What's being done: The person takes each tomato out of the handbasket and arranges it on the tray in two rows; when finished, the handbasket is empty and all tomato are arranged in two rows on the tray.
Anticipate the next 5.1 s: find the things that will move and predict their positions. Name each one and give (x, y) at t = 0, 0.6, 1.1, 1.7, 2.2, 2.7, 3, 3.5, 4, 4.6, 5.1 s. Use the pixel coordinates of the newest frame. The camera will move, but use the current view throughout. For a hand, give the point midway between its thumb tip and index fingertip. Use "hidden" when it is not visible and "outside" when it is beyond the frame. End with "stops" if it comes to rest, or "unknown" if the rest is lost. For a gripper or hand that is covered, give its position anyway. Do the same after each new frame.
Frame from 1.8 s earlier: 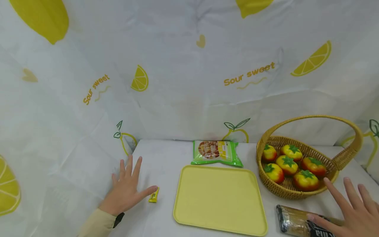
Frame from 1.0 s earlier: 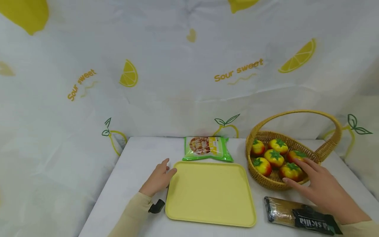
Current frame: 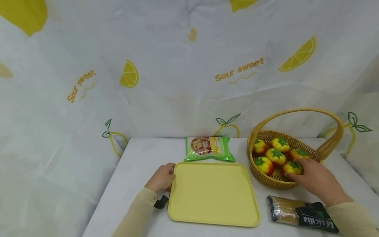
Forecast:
yellow-red tomato: (293, 169) (293, 167) (265, 161) (206, 169) (189, 173) (186, 174) stops
right hand: (297, 170) (296, 167) (267, 161) (209, 169) (191, 173) (188, 174) (188, 174) (189, 174) (212, 167) (298, 157) (305, 158)

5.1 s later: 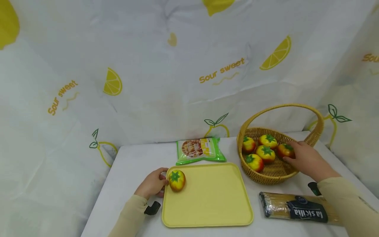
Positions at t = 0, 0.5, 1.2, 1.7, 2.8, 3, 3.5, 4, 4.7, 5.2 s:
yellow-red tomato: (286, 151) (285, 151) (285, 152) (282, 152) (217, 166) (209, 170) (200, 176) stops
right hand: (292, 152) (293, 152) (292, 154) (287, 153) (220, 167) (212, 170) (203, 176) stops

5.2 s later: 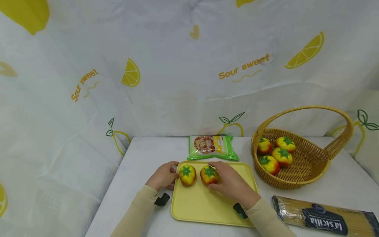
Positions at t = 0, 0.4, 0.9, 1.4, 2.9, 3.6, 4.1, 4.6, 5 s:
yellow-red tomato: (282, 157) (282, 157) (282, 157) (282, 157) (282, 156) (287, 155) (264, 159) (238, 169) (235, 175)
right hand: (213, 175) (214, 173) (243, 165) (287, 160) (288, 158) (293, 158) (271, 162) (245, 171) (241, 176)

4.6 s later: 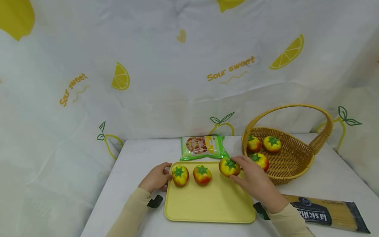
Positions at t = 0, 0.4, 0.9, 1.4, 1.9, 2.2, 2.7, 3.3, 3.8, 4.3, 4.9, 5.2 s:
yellow-red tomato: (229, 167) (226, 173) stops
yellow-red tomato: (259, 161) (259, 161) (259, 161) (259, 161) (259, 161) (259, 161) (259, 161) (259, 160) (260, 160) (262, 154) (228, 166) (205, 177)
right hand: (236, 169) (232, 174) (232, 175) (232, 175) (232, 175) (237, 169) (260, 158) (265, 160) (265, 160) (268, 154) (234, 167) (212, 178)

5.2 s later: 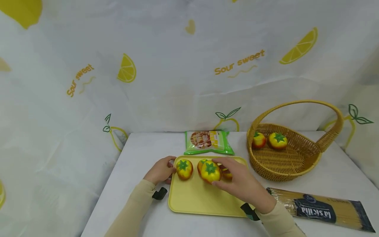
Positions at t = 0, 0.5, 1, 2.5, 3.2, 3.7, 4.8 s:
yellow-red tomato: (210, 172) (189, 188) (184, 192) stops
right hand: (216, 173) (194, 189) (188, 193) (193, 186) (239, 167) (276, 144) (284, 140)

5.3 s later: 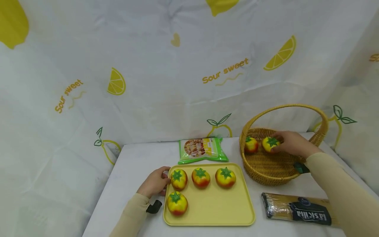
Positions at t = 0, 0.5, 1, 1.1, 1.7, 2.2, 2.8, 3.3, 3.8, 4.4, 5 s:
yellow-red tomato: (271, 144) (267, 150) (232, 172) (224, 177) (205, 194) (203, 198) stops
right hand: (277, 144) (271, 151) (236, 173) (228, 178) (208, 196) (207, 200) (207, 202) (208, 202) (208, 202) (217, 190) (258, 155)

